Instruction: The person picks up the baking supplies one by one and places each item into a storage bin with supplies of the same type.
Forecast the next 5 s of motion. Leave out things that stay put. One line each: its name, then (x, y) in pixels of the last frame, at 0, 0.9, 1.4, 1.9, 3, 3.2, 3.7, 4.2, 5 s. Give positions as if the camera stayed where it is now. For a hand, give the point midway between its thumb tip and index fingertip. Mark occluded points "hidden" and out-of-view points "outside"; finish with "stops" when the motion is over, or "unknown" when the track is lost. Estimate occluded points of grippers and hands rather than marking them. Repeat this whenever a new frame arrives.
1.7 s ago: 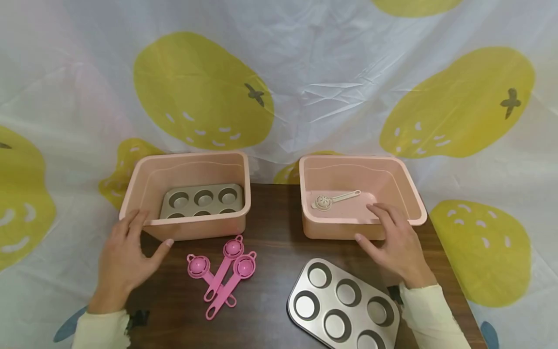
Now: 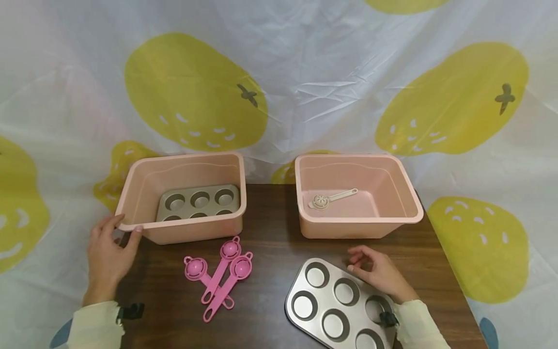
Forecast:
six-cup metal muffin pan: (340, 308) (340, 308) (337, 303) (336, 302) (330, 294) (329, 293) (322, 291) (320, 293) (310, 285)
right hand: (347, 256) (353, 271) (351, 268) (368, 270) (363, 264) (361, 263) (354, 264) (351, 266) (347, 256)

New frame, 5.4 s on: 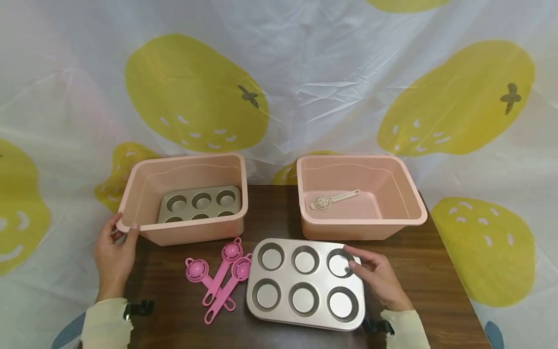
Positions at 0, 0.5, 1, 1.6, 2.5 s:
six-cup metal muffin pan: (305, 282) (296, 275) (283, 263) (266, 241) (240, 208)
right hand: (345, 252) (340, 241) (332, 229) (316, 208) (290, 179)

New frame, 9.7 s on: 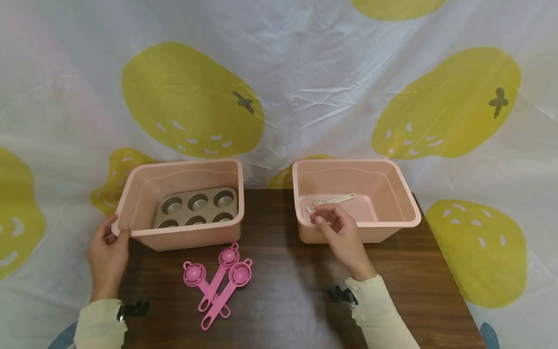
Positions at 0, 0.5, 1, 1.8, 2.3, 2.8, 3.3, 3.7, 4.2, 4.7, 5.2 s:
left hand: (133, 218) (131, 222) (137, 235) (187, 250) (218, 260) (235, 270) (240, 275) (241, 274) (241, 270) (244, 271) (243, 265)
right hand: (317, 211) (337, 212) (358, 211) (386, 210) (407, 209) stops

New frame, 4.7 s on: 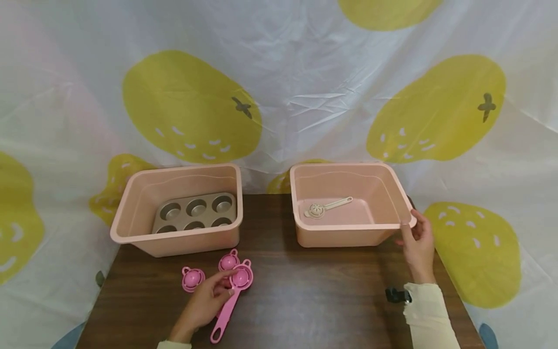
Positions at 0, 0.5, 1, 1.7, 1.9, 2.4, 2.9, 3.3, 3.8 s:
pink egg separator: (233, 300) (235, 293) (235, 285) (240, 272) (245, 266) (257, 242) (273, 224) (288, 205) (298, 193)
left hand: (242, 275) (242, 269) (242, 261) (246, 248) (250, 242) (261, 221) (275, 204) (286, 190) (294, 179)

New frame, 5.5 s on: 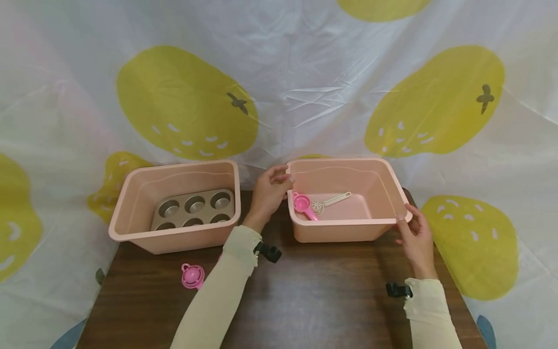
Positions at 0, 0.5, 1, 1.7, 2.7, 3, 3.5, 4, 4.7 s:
left hand: (294, 173) (288, 183) (278, 193) (259, 216) (230, 243) (225, 248) (228, 252) (233, 254) (238, 254)

